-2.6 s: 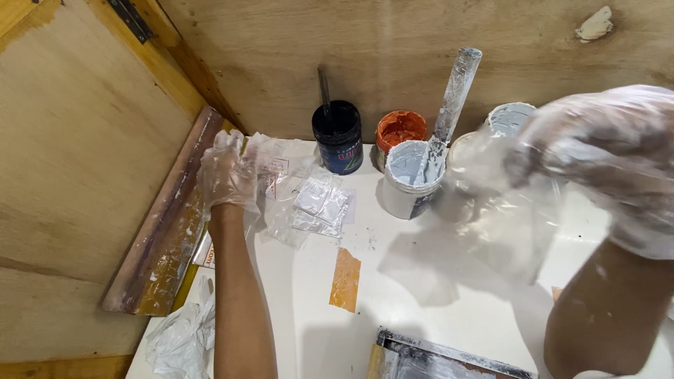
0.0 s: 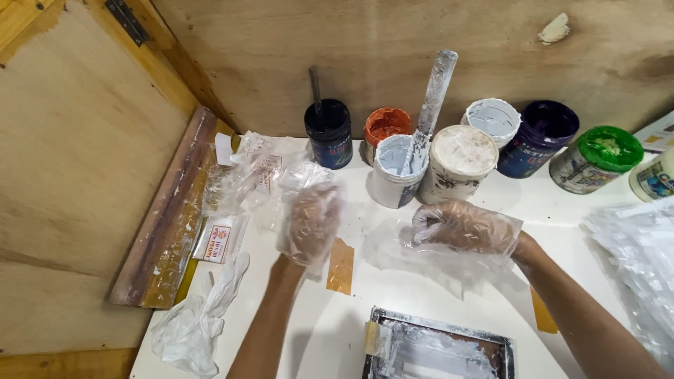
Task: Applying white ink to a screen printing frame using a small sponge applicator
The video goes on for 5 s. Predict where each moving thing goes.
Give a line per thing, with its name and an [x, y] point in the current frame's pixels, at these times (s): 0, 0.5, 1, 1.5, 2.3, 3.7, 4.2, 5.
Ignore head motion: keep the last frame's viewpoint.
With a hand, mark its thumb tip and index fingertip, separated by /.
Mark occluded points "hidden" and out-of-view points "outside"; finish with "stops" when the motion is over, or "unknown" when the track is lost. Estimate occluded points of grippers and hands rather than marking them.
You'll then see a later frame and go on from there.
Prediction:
clear plastic bag: [432, 258] [430, 260] [416, 253] [426, 267] [439, 274] [515, 270] stops
ink-covered screen printing frame: [437, 353] [437, 353] [437, 353] [437, 353] [437, 353] [437, 353] [437, 353] [423, 337]
small yellowish sponge applicator: [376, 339] [376, 339] [376, 339] [376, 339] [376, 339] [376, 339] [376, 339] [368, 283]
left hand: [316, 221]/[325, 190] [390, 256]/[380, 207] [368, 246]/[360, 214] [370, 266]/[362, 232] [375, 258]/[357, 224] [467, 223]/[453, 192] [412, 231]/[417, 239] [341, 159]/[310, 174]
right hand: [418, 239]/[421, 240] [444, 245]/[436, 238] [471, 244]/[458, 235] [500, 268]/[491, 256] [528, 269]/[525, 252] [627, 150]/[561, 71] [447, 183]/[430, 199] [409, 287]/[421, 301]

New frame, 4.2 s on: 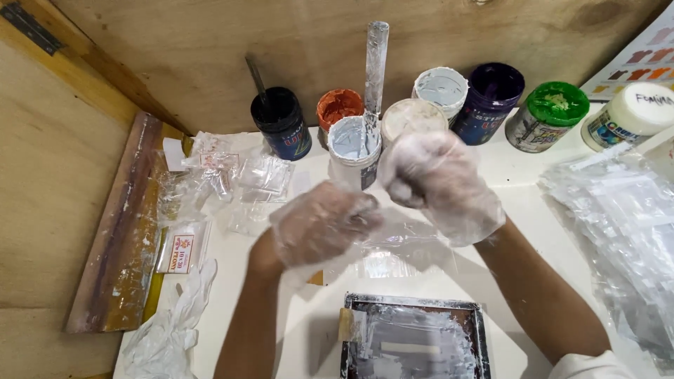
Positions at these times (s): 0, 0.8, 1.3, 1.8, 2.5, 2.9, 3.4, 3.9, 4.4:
ink-covered screen printing frame: [413, 342] [390, 317] [407, 249] [417, 222] [388, 231] [399, 225] [284, 227] [328, 258] [331, 258]
small yellowish sponge applicator: [351, 325] [334, 273] [389, 160] [416, 130] [409, 150] [422, 140] [454, 92] [344, 200] [345, 204]
left hand: [367, 215]/[373, 222] [286, 150]/[258, 170] [258, 193]/[285, 184] [354, 180]/[320, 207] [325, 195]/[344, 179] [331, 184]/[322, 181] [214, 201]/[235, 204] [291, 224]/[279, 229] [301, 235]/[284, 232]
right hand: [390, 162]/[375, 180] [375, 270]/[388, 282] [436, 193]/[446, 201] [460, 180]/[476, 162] [455, 111]/[464, 120] [429, 126]/[437, 129] [467, 92]/[453, 94] [343, 190]/[338, 192] [344, 194]/[335, 196]

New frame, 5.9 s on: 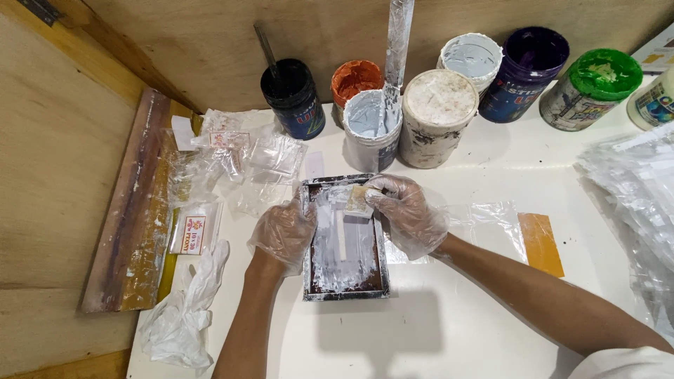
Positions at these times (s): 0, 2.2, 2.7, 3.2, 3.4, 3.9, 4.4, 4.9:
small yellowish sponge applicator: [359, 201] [337, 196] [328, 217] [334, 257] [339, 277] [340, 221] [332, 235] [346, 278]
left hand: [319, 221]/[315, 227] [290, 212]/[291, 207] [292, 208]/[303, 202] [314, 213]/[302, 219] [305, 225]/[304, 208] [317, 215]/[303, 221] [316, 218]/[303, 226] [305, 235]/[303, 205]
right hand: [353, 194]/[352, 193] [343, 193]/[343, 194] [345, 205]/[333, 203] [351, 238]/[331, 239] [353, 253]/[348, 262] [339, 224]/[338, 221] [346, 209]/[355, 196] [339, 275]/[343, 282]

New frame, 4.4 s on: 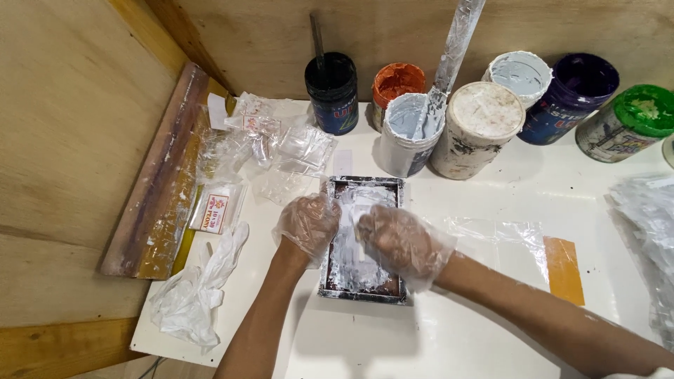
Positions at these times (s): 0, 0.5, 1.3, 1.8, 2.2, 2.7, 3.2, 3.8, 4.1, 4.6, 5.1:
ink-covered screen printing frame: [363, 240] [364, 238] [366, 238] [366, 239] [366, 241] [366, 239] [366, 240] [313, 218] [295, 208] [372, 247] [401, 247]
small yellowish sponge applicator: [362, 228] [372, 273] [369, 269] [372, 222] [365, 235] [381, 269] [439, 195] [445, 200] [452, 197] [469, 192] [456, 194]
left hand: [341, 211]/[325, 217] [327, 227]/[329, 196] [336, 215]/[325, 221] [345, 207]/[329, 214] [321, 203]/[316, 209] [323, 222]/[330, 206] [341, 207]/[323, 213] [288, 196]/[282, 200] [264, 187]/[248, 192] [345, 209]/[336, 212] [363, 217]/[357, 213]
right hand: [380, 205]/[391, 193] [366, 269]/[368, 277] [375, 263]/[373, 275] [373, 227]/[370, 226] [363, 269]/[348, 248] [406, 263]/[382, 276] [443, 183]/[443, 187] [447, 184]/[454, 191] [454, 183]/[456, 190] [483, 178]/[471, 198] [461, 181]/[462, 183]

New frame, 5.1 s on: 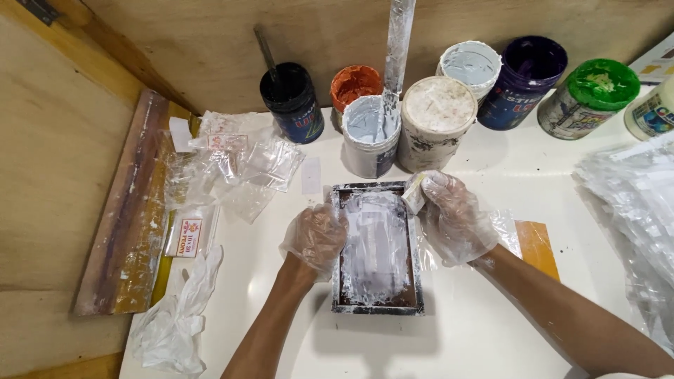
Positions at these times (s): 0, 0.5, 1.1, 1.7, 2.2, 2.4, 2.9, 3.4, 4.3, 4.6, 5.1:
ink-covered screen printing frame: [376, 248] [377, 246] [380, 248] [378, 249] [379, 249] [379, 248] [380, 245] [379, 247] [376, 249] [379, 249] [332, 236]
small yellowish sponge applicator: [415, 192] [407, 194] [354, 201] [376, 207] [378, 237] [386, 213] [373, 222] [371, 215] [397, 234] [434, 186] [434, 184]
left hand: [335, 223]/[329, 220] [335, 225]/[331, 218] [331, 230]/[331, 221] [343, 222]/[337, 217] [317, 204]/[329, 197] [334, 210]/[344, 204] [330, 235]/[334, 222] [336, 231]/[337, 219] [346, 223]/[339, 216] [351, 218]/[338, 221] [284, 206]/[280, 207]
right hand: [418, 178]/[419, 180] [403, 180]/[402, 179] [362, 211]/[365, 208] [380, 206]/[378, 204] [378, 232]/[382, 240] [386, 207]/[386, 211] [372, 215]/[375, 225] [368, 214]/[369, 224] [407, 238]/[383, 236] [439, 174]/[434, 176] [444, 169]/[438, 172]

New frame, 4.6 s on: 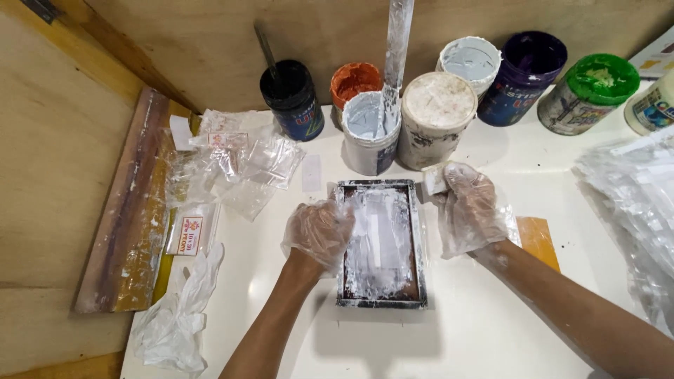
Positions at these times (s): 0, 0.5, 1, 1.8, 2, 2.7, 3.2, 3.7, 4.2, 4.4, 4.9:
ink-covered screen printing frame: [380, 244] [334, 232] [291, 232] [338, 244] [369, 257] [428, 236] stops
small yellowish sponge applicator: [435, 180] [435, 178] [444, 176] [432, 183] [440, 179] [473, 159] [459, 163] [452, 163] [448, 168] [446, 167] [443, 170]
left hand: [352, 213]/[339, 217] [285, 202]/[281, 204] [246, 209]/[244, 225] [283, 209]/[276, 220] [311, 209]/[305, 220] [360, 194]/[353, 203] [369, 192]/[362, 201] [375, 194]/[369, 202] [379, 194]/[373, 201] [379, 195]/[373, 201] [368, 199]/[351, 192]
right hand: [440, 167]/[435, 170] [445, 162]/[439, 166] [456, 163]/[457, 166] [430, 165]/[428, 170] [444, 159]/[440, 164] [490, 149]/[485, 155] [472, 145]/[463, 155] [462, 150]/[457, 158] [452, 155]/[450, 165] [449, 155]/[447, 165] [445, 160]/[445, 168]

